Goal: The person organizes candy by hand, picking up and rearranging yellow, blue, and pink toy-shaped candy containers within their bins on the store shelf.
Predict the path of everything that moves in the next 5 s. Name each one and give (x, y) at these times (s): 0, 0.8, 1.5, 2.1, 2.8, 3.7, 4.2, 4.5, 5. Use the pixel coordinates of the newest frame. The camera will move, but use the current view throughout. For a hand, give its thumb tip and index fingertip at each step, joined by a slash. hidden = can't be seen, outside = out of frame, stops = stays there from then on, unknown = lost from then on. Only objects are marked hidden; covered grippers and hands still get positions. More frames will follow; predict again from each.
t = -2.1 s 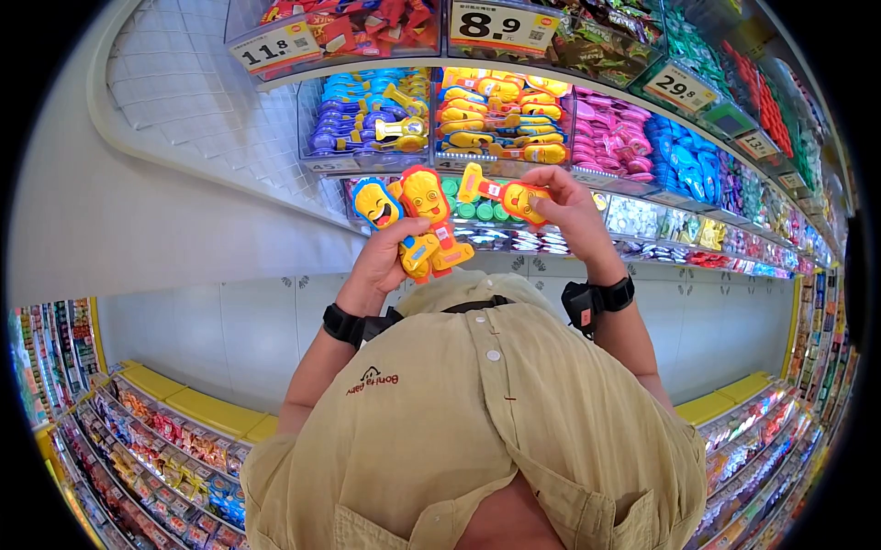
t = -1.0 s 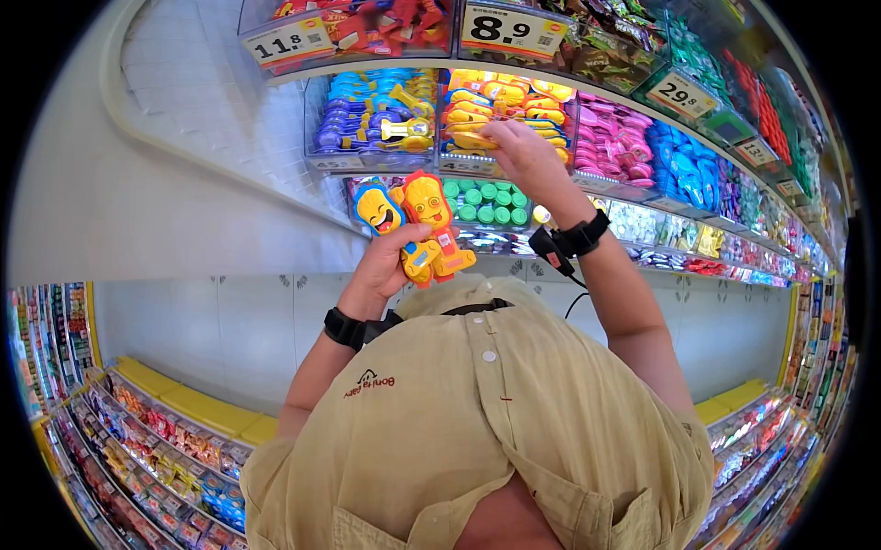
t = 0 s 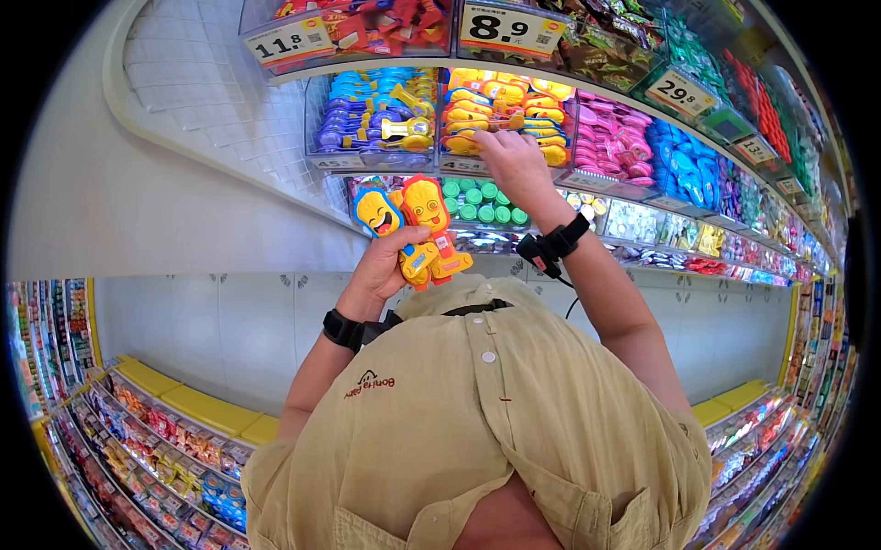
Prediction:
orange-edged yellow toy candy: (428, 212) (429, 209) (447, 185) (468, 99) (462, 109) stops
orange-edged yellow toy candy: hidden hidden (428, 232) (391, 237) (422, 233) (473, 159) (473, 153) (453, 129) (475, 90)
blue-edged yellow laughing toy candy: (385, 220) (385, 220) (387, 211) (348, 208) (369, 206) (385, 191) (377, 187) (393, 188) (384, 197)
orange-edged yellow toy candy: hidden hidden hidden (372, 261) (404, 258) (432, 228) (428, 224) (441, 229) (429, 232)
left hand: (427, 229)/(436, 211) (426, 227)/(435, 210) (429, 221)/(438, 206) (384, 219)/(396, 201) (410, 212)/(418, 192) (427, 189)/(437, 171) (417, 181)/(431, 177) (435, 188)/(450, 185) (426, 200)/(431, 192)
right hand: (489, 155)/(481, 140) (476, 164)/(483, 145) (449, 191)/(448, 180) (482, 105)/(476, 88) (473, 111)/(470, 90) (470, 165)/(467, 154) (478, 158)/(476, 129) (450, 159)/(443, 145) (500, 102)/(495, 81)

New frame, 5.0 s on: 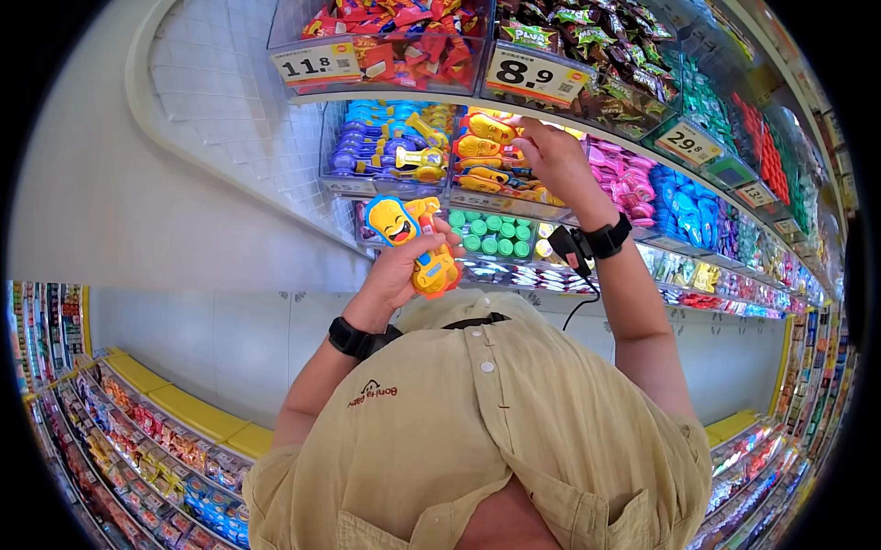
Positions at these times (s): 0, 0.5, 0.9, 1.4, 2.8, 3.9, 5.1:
blue-edged yellow laughing toy candy: (398, 230) (391, 234) (401, 231) (408, 226) (454, 213) (446, 217) (543, 197)
orange-edged yellow toy candy: (439, 267) (431, 268) (441, 269) (447, 265) (476, 262) (469, 267) (472, 244)
orange-edged yellow toy candy: hidden hidden hidden hidden (575, 171) (545, 170) (556, 173)
left hand: (439, 236)/(444, 227) (432, 241)/(436, 232) (442, 243)/(446, 232) (450, 240)/(456, 228) (491, 230)/(496, 218) (483, 235)/(487, 226) (488, 206)/(494, 216)
right hand: (516, 143)/(513, 122) (506, 128)/(505, 121) (511, 123)/(511, 111) (509, 136)/(511, 128) (579, 176)/(583, 162) (555, 175)/(557, 153) (563, 202)/(552, 183)

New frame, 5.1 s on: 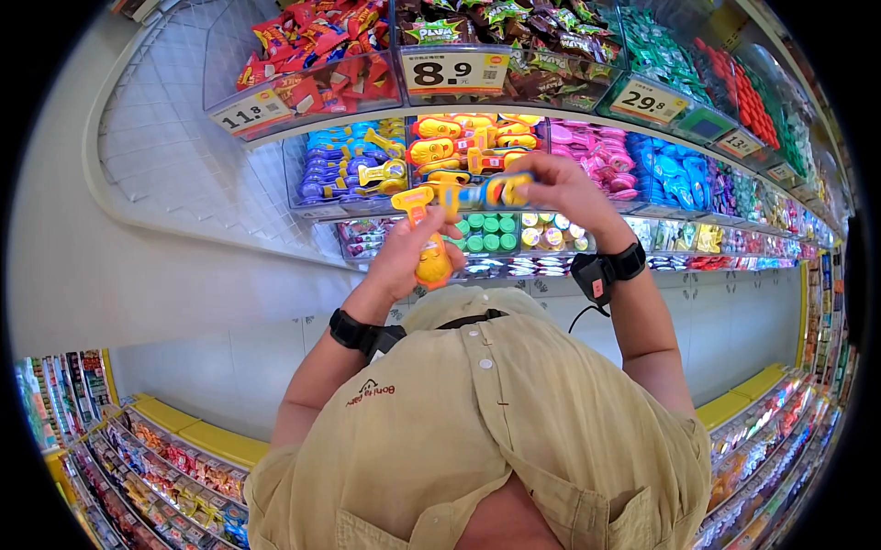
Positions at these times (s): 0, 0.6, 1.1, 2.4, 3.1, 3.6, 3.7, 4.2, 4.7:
blue-edged yellow laughing toy candy: (498, 191) (513, 144) hidden hidden hidden hidden hidden hidden hidden
orange-edged yellow toy candy: (429, 253) (418, 256) (435, 249) (442, 129) stops
left hand: (440, 212)/(451, 221) (415, 220)/(429, 222) (442, 209)/(456, 218) (432, 150)/(442, 127) (430, 155)/(449, 139) (439, 165)/(446, 143) (441, 172)/(445, 149) (459, 195)/(460, 173) (492, 213)/(506, 200)
right hand: (519, 193)/(506, 175) (531, 141)/(529, 133) (508, 159)/(504, 145) (529, 129)/(538, 133) (523, 126)/(518, 120) (572, 139)/(566, 133) (589, 154)/(584, 147) (591, 182)/(599, 161) (606, 181)/(611, 162)

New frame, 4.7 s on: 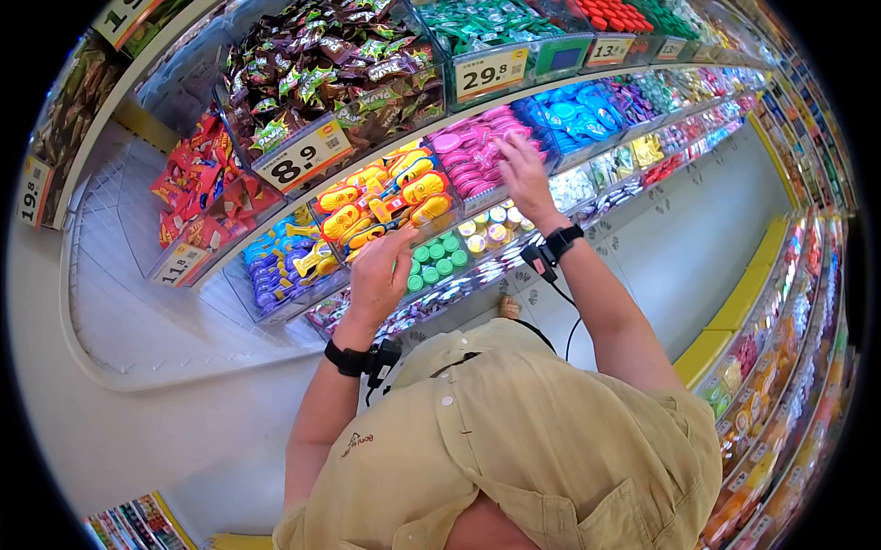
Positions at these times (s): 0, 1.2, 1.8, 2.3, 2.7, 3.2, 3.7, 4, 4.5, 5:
pink toy candy container: hidden (497, 136) (538, 110) (572, 105) (569, 112) (566, 113) (564, 111) (571, 113) (576, 119) (572, 122)
pink toy candy container: hidden hidden hidden (507, 142) (496, 132) (534, 117) (550, 119) (551, 117) hidden hidden
left hand: (406, 252)/(412, 234) (504, 140)/(497, 133) (523, 131)/(517, 130) (506, 149)/(495, 140) (495, 147)/(489, 136) (545, 135)/(530, 122) (553, 142)/(543, 123) (546, 138)/(536, 124) (520, 147)/(520, 139) (521, 157)/(520, 153)
right hand: (504, 162)/(499, 142) (557, 123)/(553, 119) (537, 108)/(523, 112) (566, 101)/(565, 95) (565, 110)/(560, 103) (566, 106)/(551, 103) (563, 109)/(551, 103) (567, 110)/(553, 98) (568, 120)/(562, 107) (565, 127)/(560, 111)

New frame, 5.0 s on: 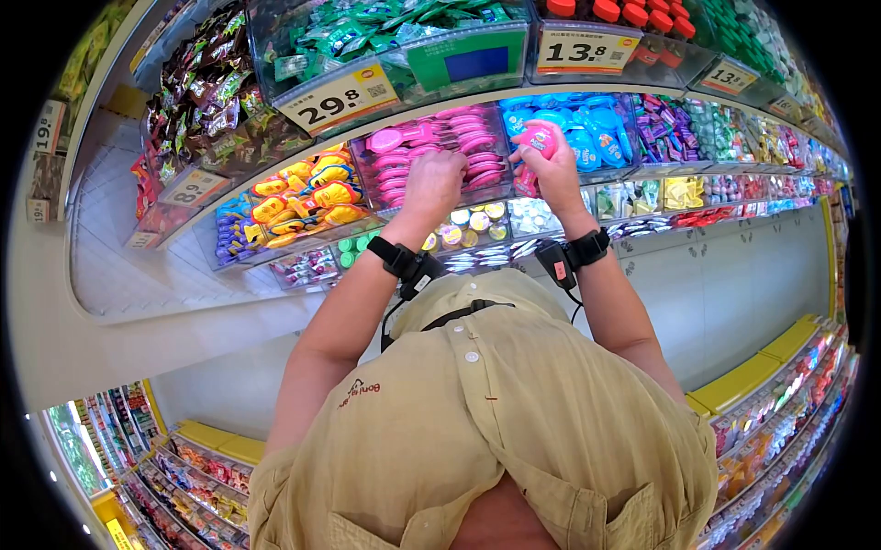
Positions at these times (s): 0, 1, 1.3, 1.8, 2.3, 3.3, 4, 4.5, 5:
pink toy candy container: (537, 144) (495, 157) (457, 161) (362, 175) (339, 190) (543, 130) (559, 139) (557, 142) (541, 143)
pink toy candy container: hidden (483, 150) (477, 151) (439, 134) (408, 164) hidden hidden hidden hidden
left hand: (460, 173)/(461, 169) (498, 199)/(478, 169) (469, 192)/(466, 172) (377, 193)/(378, 180) (353, 207)/(352, 193) (456, 171)/(458, 159) (478, 174)/(482, 157) (470, 176)/(485, 155) (471, 177)/(486, 153)
right hand: (522, 149)/(526, 126) (488, 156)/(482, 134) (475, 163)/(464, 140) (450, 148)/(449, 143) (406, 180)/(398, 171) (540, 148)/(542, 134) (557, 157)/(559, 144) (554, 159)/(555, 146) (541, 163)/(541, 150)

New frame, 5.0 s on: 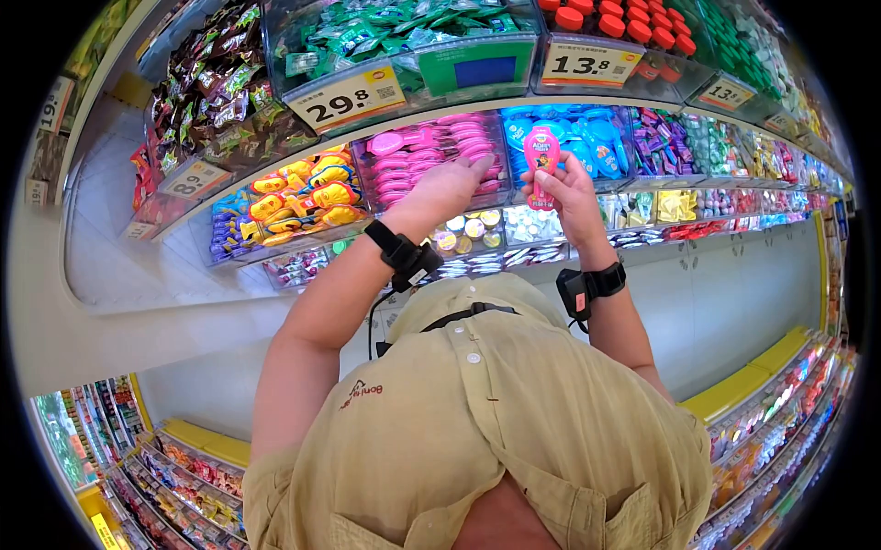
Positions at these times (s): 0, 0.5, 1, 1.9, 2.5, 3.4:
pink toy candy container: (541, 153) (527, 154) (467, 147) (417, 163) (434, 147) (406, 171)
left hand: (470, 183)/(486, 160) (472, 186)/(486, 172) (468, 153)/(470, 142) (401, 179)/(403, 160) (404, 182)/(398, 164) (398, 208)/(390, 182)
right hand: (541, 172)/(541, 160) (527, 175)/(527, 158) (488, 165)/(490, 156) (508, 163)/(505, 155) (426, 158)/(426, 146) (411, 175)/(400, 163)

